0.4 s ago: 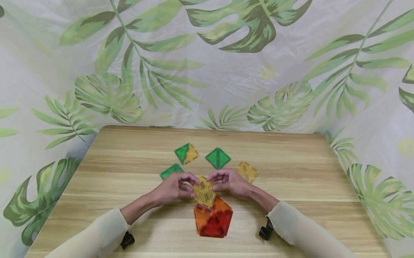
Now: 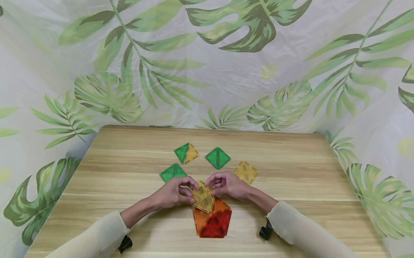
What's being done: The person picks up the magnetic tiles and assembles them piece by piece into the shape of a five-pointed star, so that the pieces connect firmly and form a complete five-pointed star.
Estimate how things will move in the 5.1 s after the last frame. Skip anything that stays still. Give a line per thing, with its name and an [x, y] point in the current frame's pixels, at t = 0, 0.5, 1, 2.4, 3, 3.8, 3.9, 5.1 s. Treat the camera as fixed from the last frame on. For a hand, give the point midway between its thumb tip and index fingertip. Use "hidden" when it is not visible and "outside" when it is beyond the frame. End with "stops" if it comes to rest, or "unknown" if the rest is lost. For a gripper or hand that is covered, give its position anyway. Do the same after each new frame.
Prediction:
red and orange magnetic tile pentagon: [214, 220] [214, 220] [213, 221] [217, 198] stops
green magnetic triangle pair: [173, 173] [173, 173] [173, 173] [173, 173] [173, 173] [174, 178] [174, 178] [189, 166]
left hand: [189, 195] [188, 198] [191, 189] [186, 188] [161, 171] [160, 173] [160, 172] [178, 161]
right hand: [201, 188] [199, 191] [205, 203] [210, 184] [189, 170] [181, 172] [180, 172] [191, 165]

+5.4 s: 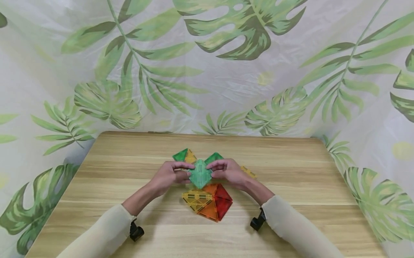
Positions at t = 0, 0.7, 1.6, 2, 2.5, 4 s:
red and orange magnetic tile pentagon: [217, 202] [217, 202] [216, 206] [217, 204] [216, 196] [215, 194]
yellow magnetic triangle pair: [197, 199] [197, 199] [197, 199] [196, 202] [200, 208] [202, 210]
green magnetic triangle pair: [201, 174] [209, 180] [207, 182] [208, 184] [199, 189] [190, 194]
left hand: [185, 171] [194, 180] [197, 170] [202, 175] [188, 183] [168, 157]
right hand: [201, 171] [209, 176] [207, 188] [208, 198] [208, 193] [191, 157]

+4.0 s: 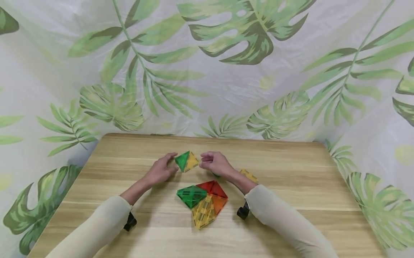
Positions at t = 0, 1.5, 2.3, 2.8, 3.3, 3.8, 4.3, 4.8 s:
green and yellow magnetic triangle pair: [186, 161] [187, 164] [200, 171] [204, 175] [204, 178] [202, 180] [204, 181] [199, 184]
left hand: [170, 159] [175, 161] [186, 170] [190, 175] [190, 180] [186, 177] [197, 172] [192, 178]
right hand: [193, 159] [187, 160] [200, 167] [203, 171] [201, 173] [201, 175] [200, 194] [202, 196]

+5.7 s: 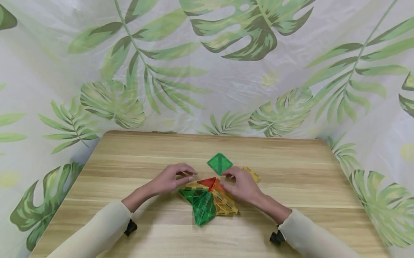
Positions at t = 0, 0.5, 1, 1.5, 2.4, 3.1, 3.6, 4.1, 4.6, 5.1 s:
green magnetic triangle pair: [220, 164] [220, 164] [218, 164] [216, 165] [218, 166] [211, 164] [207, 170] [205, 172] [204, 175] [204, 176]
left hand: [188, 176] [195, 162] [201, 164] [202, 161] [204, 162] [198, 161] [193, 168] [191, 172] stops
right hand: [214, 179] [222, 162] [221, 162] [218, 164] [216, 165] [212, 160] [207, 164] [203, 167] [202, 170] [203, 173]

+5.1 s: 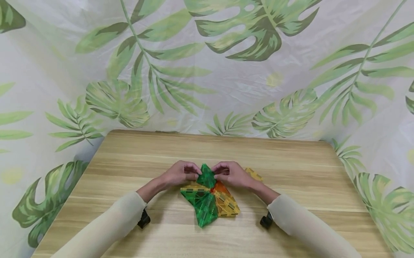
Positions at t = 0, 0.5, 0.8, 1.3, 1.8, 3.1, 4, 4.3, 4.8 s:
yellow magnetic triangle pair: [226, 204] [227, 205] [226, 205] [226, 197] stops
green magnetic triangle pair: [206, 210] [206, 210] [206, 210] [214, 212] stops
green and yellow magnetic triangle pair: [195, 191] [195, 191] [195, 192] [196, 201] [196, 205] stops
green magnetic triangle pair: [206, 176] [207, 177] [208, 179] [201, 182] [198, 187] stops
yellow magnetic triangle pair: [254, 175] [254, 175] [254, 175] [254, 175] [249, 179] [245, 179] [239, 180] [237, 180] [234, 171]
left hand: [192, 175] [201, 167] [205, 174] [195, 178] [203, 171] [226, 174] [226, 172] [226, 171] [221, 164]
right hand: [206, 173] [214, 194] [217, 204] [223, 196] [239, 177] [245, 179] [240, 176] [238, 173] [236, 167]

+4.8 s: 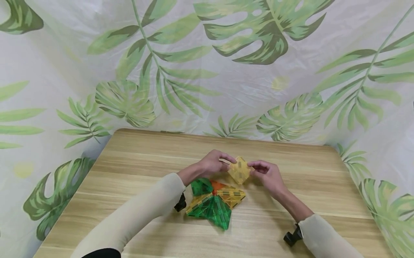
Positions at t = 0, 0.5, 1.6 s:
yellow magnetic triangle pair: [239, 171] [227, 173] [219, 178]
left hand: [225, 165] [214, 166] [206, 173]
right hand: [240, 169] [229, 173] [218, 178]

